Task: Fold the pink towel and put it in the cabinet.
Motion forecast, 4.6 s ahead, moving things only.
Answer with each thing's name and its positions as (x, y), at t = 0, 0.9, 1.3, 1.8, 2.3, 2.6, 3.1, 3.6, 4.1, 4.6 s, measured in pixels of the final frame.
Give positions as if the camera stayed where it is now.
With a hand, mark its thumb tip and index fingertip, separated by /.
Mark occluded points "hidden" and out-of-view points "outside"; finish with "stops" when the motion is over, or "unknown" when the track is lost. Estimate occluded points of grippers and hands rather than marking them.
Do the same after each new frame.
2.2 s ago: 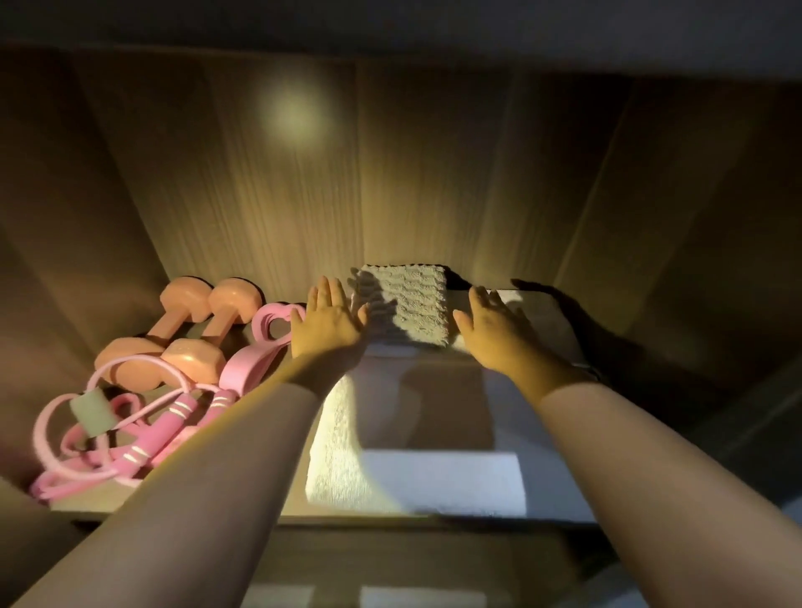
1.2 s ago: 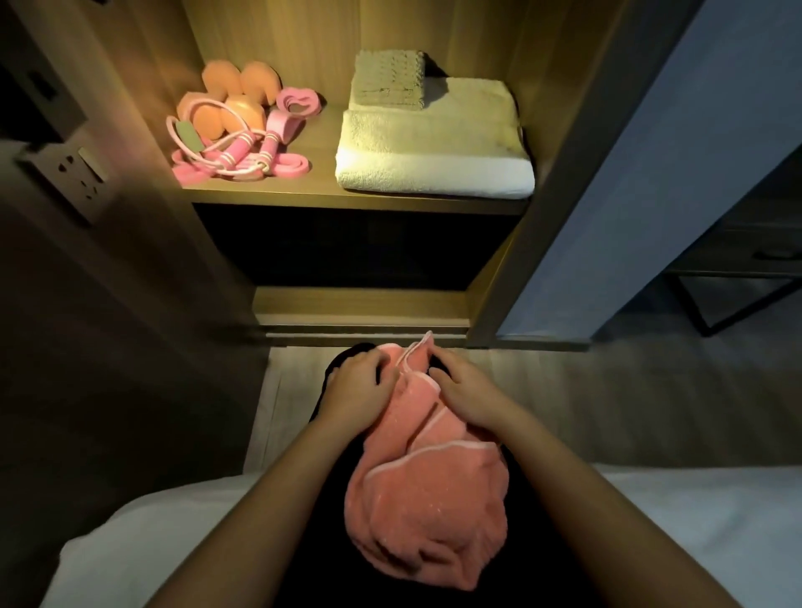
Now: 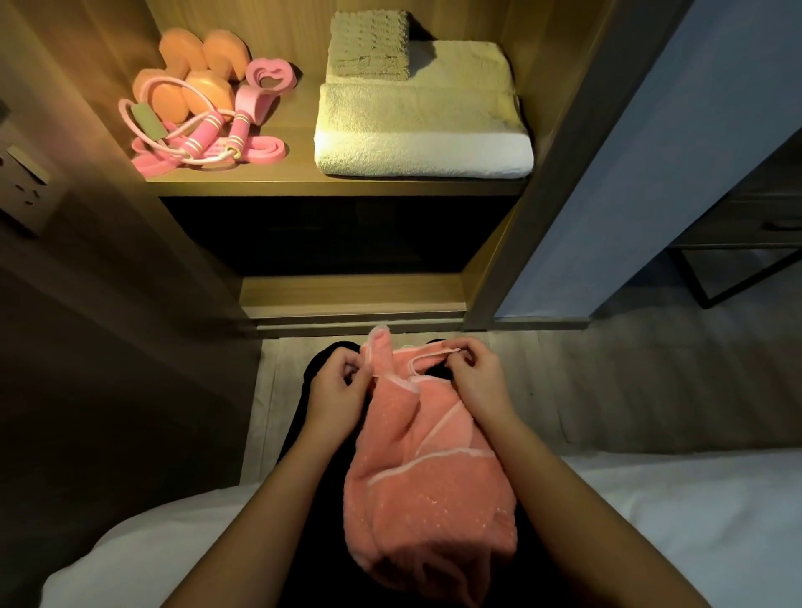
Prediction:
pink towel: (429, 474) (370, 182) (367, 36) (382, 89) (394, 307) (399, 406) (395, 409) (397, 452) (398, 440) (403, 452)
left hand: (369, 365)/(366, 371) outside outside outside (180, 47)/(188, 65) (284, 299)/(290, 304) (316, 357)/(315, 364) (311, 410)/(312, 423) (308, 382)/(313, 390) (293, 377)/(294, 391)
right hand: (452, 357)/(441, 350) (565, 3)/outside outside outside (596, 119)/(561, 133) (482, 327)/(474, 333) (453, 354)/(453, 362) (474, 404)/(489, 414) (467, 378)/(472, 383) (487, 366)/(487, 380)

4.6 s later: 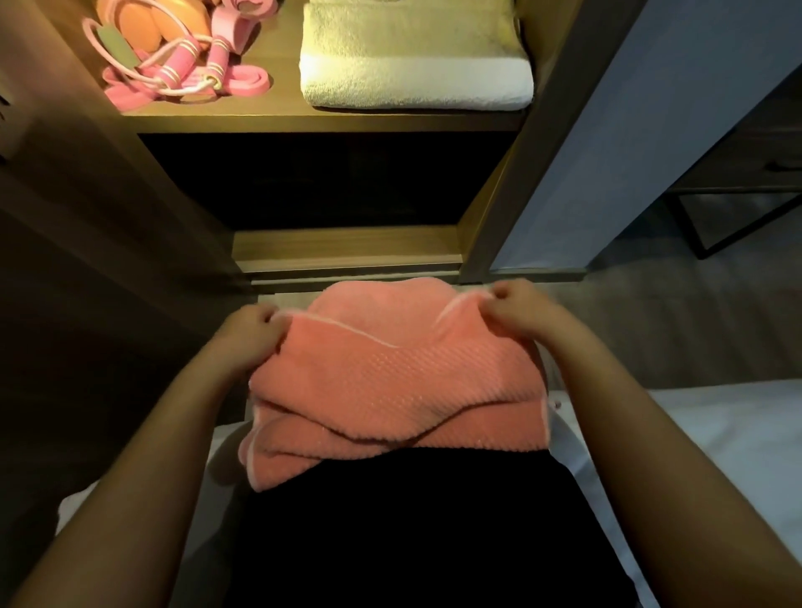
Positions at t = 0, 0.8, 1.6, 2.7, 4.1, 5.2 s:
pink towel: (399, 380) (402, 381) (395, 374) (397, 270) (390, 204) (388, 198)
left hand: (288, 313)/(290, 327) (300, 330)/(300, 343) (304, 323)/(305, 325) (231, 138)/(240, 148) (218, 136)/(231, 136) (263, 126)/(266, 126)
right hand: (481, 300)/(481, 314) (488, 342)/(495, 351) (464, 287)/(460, 297) (545, 138)/(528, 160) (548, 105)/(539, 121) (532, 121)/(526, 127)

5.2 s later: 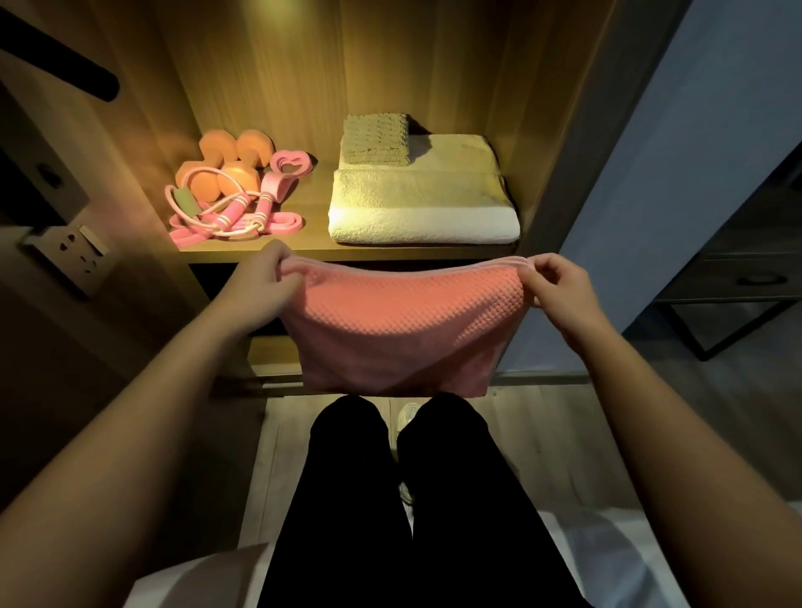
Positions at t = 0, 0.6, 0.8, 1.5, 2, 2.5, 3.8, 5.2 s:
pink towel: (401, 326) (400, 351) (402, 353) (406, 344) (405, 470) (406, 446) (404, 473) (409, 434)
left hand: (300, 272)/(303, 272) (294, 321)/(296, 308) (298, 326)/(286, 321) (291, 303)/(304, 311) (278, 467)/(292, 470) (298, 393)/(303, 403) (301, 421)/(305, 427) (297, 355)/(300, 365)
right hand: (520, 265)/(516, 270) (509, 307)/(504, 304) (504, 312)/(507, 310) (526, 306)/(514, 314) (529, 461)/(508, 476) (513, 397)/(505, 401) (501, 415)/(497, 421) (514, 358)/(500, 370)

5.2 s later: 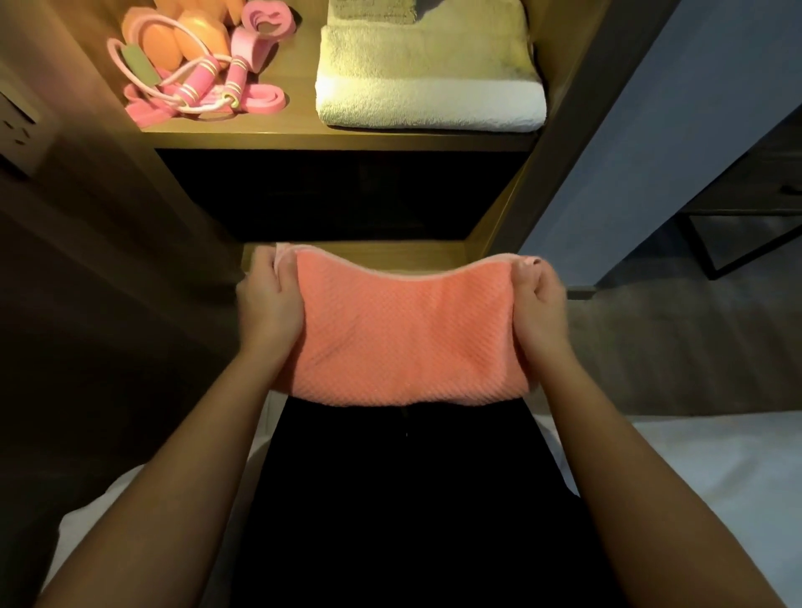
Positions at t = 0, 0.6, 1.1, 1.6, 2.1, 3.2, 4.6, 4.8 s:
pink towel: (406, 336) (399, 333) (399, 346) (394, 347) (400, 357) (400, 358) (395, 353) (392, 326)
left hand: (282, 248)/(287, 260) (277, 272)/(286, 286) (299, 308)/(295, 317) (272, 329)/(271, 349) (268, 349)/(270, 376) (285, 319)/(284, 337) (284, 305)/(291, 320) (261, 315)/(267, 336)
right hand: (527, 259)/(509, 272) (524, 263)/(513, 284) (494, 301)/(488, 313) (508, 323)/(511, 346) (530, 345)/(534, 378) (511, 307)/(502, 319) (499, 311)/(493, 336) (522, 307)/(524, 332)

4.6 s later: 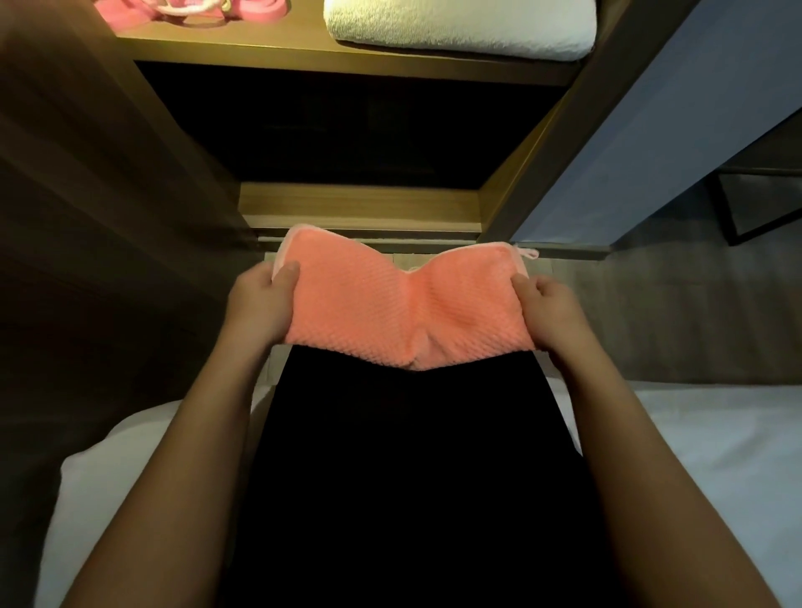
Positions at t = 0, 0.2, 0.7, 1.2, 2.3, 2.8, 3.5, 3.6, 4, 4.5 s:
pink towel: (406, 311) (405, 282) (407, 315) (409, 308) (408, 327) (407, 324) (415, 312) (417, 292) (445, 245) (432, 254)
left hand: (288, 253)/(295, 270) (262, 263)/(269, 287) (278, 276)/(288, 321) (276, 266)/(280, 289) (389, 332)/(369, 281) (300, 332)/(282, 349) (288, 255)/(291, 266) (296, 223)/(300, 233) (429, 199)/(434, 203) (420, 213)/(428, 208)
right hand: (521, 271)/(511, 297) (546, 267)/(546, 295) (524, 280)/(516, 311) (547, 262)/(536, 281) (463, 317)/(486, 279) (510, 314)/(513, 344) (528, 272)/(518, 283) (532, 245)/(521, 250) (457, 203)/(457, 201) (445, 215)/(439, 217)

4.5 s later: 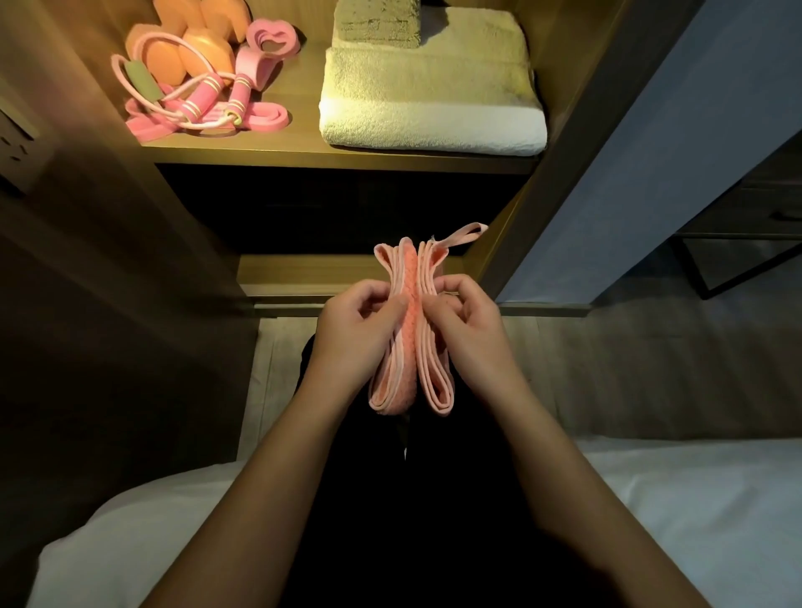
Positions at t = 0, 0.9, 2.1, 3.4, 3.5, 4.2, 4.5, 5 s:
pink towel: (414, 328) (389, 342) (353, 340) (347, 335) (348, 335) (409, 318) (419, 311) (423, 320)
left hand: (402, 293)/(409, 289) (374, 318)/(383, 308) (295, 270)/(294, 272) (261, 294)/(279, 307) (264, 287)/(282, 299) (316, 293)/(339, 292) (285, 264)/(312, 216) (380, 318)/(386, 285)
right hand: (424, 294)/(419, 295) (426, 297)/(391, 316) (428, 336)/(452, 330) (418, 347)/(405, 317) (419, 365)/(402, 319) (438, 274)/(432, 273) (457, 256)/(442, 255) (458, 265)/(443, 261)

